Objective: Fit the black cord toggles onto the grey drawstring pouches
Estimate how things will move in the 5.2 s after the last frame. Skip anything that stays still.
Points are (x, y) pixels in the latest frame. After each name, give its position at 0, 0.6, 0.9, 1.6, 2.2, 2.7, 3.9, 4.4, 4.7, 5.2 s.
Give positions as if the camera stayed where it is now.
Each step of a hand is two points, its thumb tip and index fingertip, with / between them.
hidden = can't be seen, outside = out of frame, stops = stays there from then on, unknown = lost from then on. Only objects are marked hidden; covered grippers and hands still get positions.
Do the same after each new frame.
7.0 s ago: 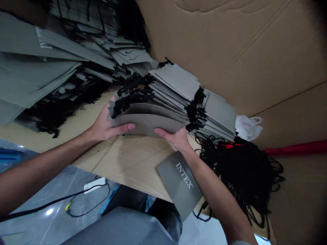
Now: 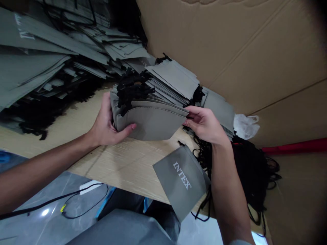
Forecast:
stack of grey drawstring pouches: (148, 118) (148, 118) (148, 119) (146, 117) (129, 117) (129, 119) (131, 119) (128, 119) (129, 118) (131, 118)
left hand: (137, 126)/(125, 93) (135, 123)/(131, 109) (135, 123)/(131, 106) (133, 117)/(128, 114) (127, 104)/(111, 109) unknown
right hand: (178, 123)/(177, 115) (174, 128)/(170, 124) (174, 133)/(169, 125) (160, 129)/(159, 120) (143, 129)/(144, 127) (146, 131)/(150, 123) (144, 133)/(138, 121) (138, 138)/(136, 122) (140, 135)/(142, 119) (141, 131)/(145, 115)

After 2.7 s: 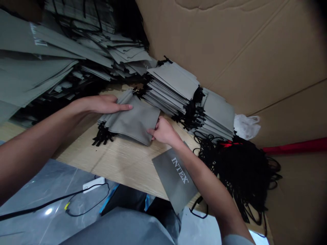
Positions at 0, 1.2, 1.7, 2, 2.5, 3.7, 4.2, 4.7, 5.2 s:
stack of grey drawstring pouches: (132, 119) (133, 118) (131, 119) (131, 118) (133, 118) (136, 121) (139, 122) stops
right hand: (148, 131)/(152, 123) (146, 132)/(140, 121) (140, 137)/(138, 122) (142, 134)/(143, 119) (143, 131)/(147, 115) (142, 132)/(144, 116) (141, 131)/(143, 117) (141, 131)/(143, 117) (194, 138)/(194, 139)

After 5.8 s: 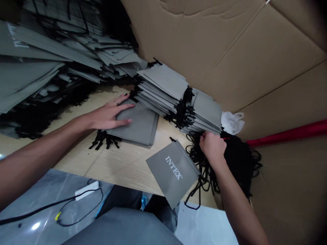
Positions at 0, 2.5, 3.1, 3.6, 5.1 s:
grey INTEX pouch: (173, 171) (173, 171) (167, 167) (172, 168) (153, 170)
black cord: hidden (76, 116) (89, 104) stops
left hand: (131, 118)/(134, 104) (112, 92)/(97, 93) (145, 110)/(139, 111) (167, 168)/(167, 164) (159, 149)/(157, 145)
right hand: (203, 137)/(205, 138) (178, 134)/(177, 135) (167, 142)/(169, 135) (202, 117)/(201, 114) (161, 148)/(162, 136)

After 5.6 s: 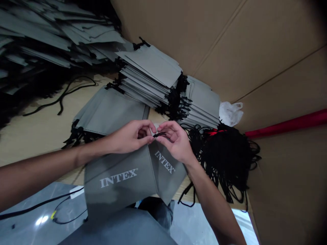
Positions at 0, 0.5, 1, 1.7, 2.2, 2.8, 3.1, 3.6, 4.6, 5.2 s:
grey INTEX pouch: (120, 179) (124, 176) (124, 177) (120, 178) (115, 182) (112, 184) (115, 182) (118, 182) (121, 180) (123, 179)
left hand: (157, 140)/(156, 136) (157, 137)/(155, 133) (158, 134)/(157, 135) (150, 142)/(152, 144) (151, 141)/(152, 142) (150, 144)/(151, 143) (150, 141)/(152, 142) (151, 139)/(152, 141) (150, 139)/(153, 140) (152, 138)/(155, 139)
right hand: (155, 139)/(159, 129) (163, 133)/(165, 133) (160, 136)/(158, 136) (156, 142)/(154, 139) (156, 142)/(155, 140) (153, 144)/(153, 140) (154, 142)/(154, 139) (155, 142)/(153, 140) (157, 141)/(155, 140) (159, 140)/(157, 140)

